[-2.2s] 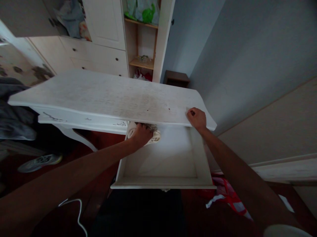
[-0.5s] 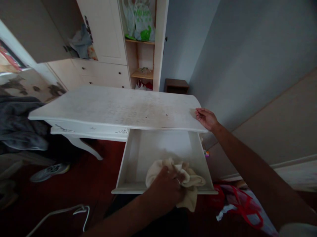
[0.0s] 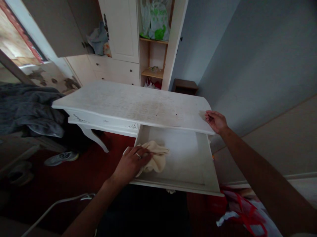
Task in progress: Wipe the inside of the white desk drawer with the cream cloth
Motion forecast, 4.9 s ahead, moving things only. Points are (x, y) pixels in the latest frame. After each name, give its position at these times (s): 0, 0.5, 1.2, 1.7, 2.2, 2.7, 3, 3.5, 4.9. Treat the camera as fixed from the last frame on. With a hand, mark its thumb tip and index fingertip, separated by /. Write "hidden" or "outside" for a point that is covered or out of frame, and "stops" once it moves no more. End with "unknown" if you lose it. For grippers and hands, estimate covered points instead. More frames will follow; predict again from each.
cream cloth: (153, 157) (151, 133) (161, 85) (173, 84) (163, 106) stops
left hand: (143, 159)/(152, 155) (144, 128)/(150, 124) (148, 59)/(149, 61) (166, 73)/(168, 73) (154, 99)/(155, 97) unknown
right hand: (206, 112)/(208, 113) (206, 113)/(209, 112) (205, 112)/(208, 112) (208, 111)/(209, 112) (207, 112)/(209, 112) (212, 119)/(213, 119) (214, 165)/(211, 170) (171, 199)/(168, 195) (177, 178)/(164, 183)

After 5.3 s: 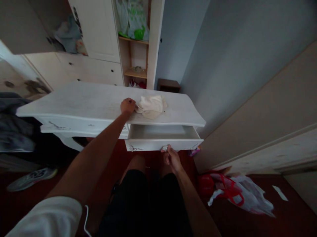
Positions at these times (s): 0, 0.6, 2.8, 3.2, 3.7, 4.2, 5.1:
cream cloth: (151, 106) (151, 106) (150, 131) (163, 131) (180, 132) (187, 136) (162, 84)
white desk drawer: (163, 138) (161, 129) stops
left hand: (132, 102)/(135, 103) (132, 101)/(134, 103) (157, 130)/(153, 127) (171, 137)/(165, 133) (188, 138)/(185, 131) (190, 146)/(189, 140) (160, 77)/(157, 76)
right hand: (168, 145)/(162, 152) (164, 126)/(158, 132) (189, 107)/(189, 115) (190, 106)/(190, 115) (190, 106)/(190, 115) (192, 104)/(191, 112) (195, 106)/(198, 108)

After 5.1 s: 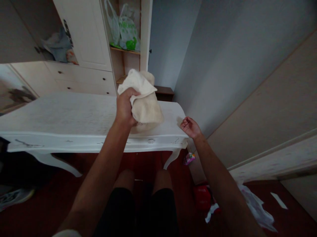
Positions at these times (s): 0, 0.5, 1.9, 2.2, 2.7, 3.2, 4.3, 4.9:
cream cloth: (142, 99) (152, 120) (147, 119) stops
left hand: (139, 92)/(138, 90) (151, 118)/(145, 113) (118, 112)/(121, 113) (118, 112)/(121, 113) (117, 110)/(118, 108) (119, 113)/(120, 112) stops
right hand: (185, 117)/(188, 118) (185, 117)/(187, 118) (185, 118)/(188, 119) (186, 118)/(189, 119) (187, 118)/(189, 119) (187, 118)/(190, 119) (185, 117)/(187, 120) (157, 148)/(155, 152)

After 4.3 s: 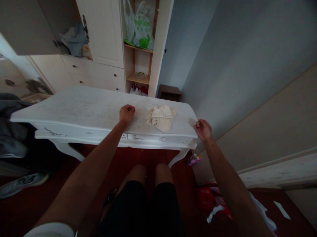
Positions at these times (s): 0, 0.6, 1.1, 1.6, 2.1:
right hand: (198, 118)/(200, 121) (170, 145)/(166, 149) (165, 135)/(160, 141) (164, 137)/(161, 143) (165, 146)/(162, 152)

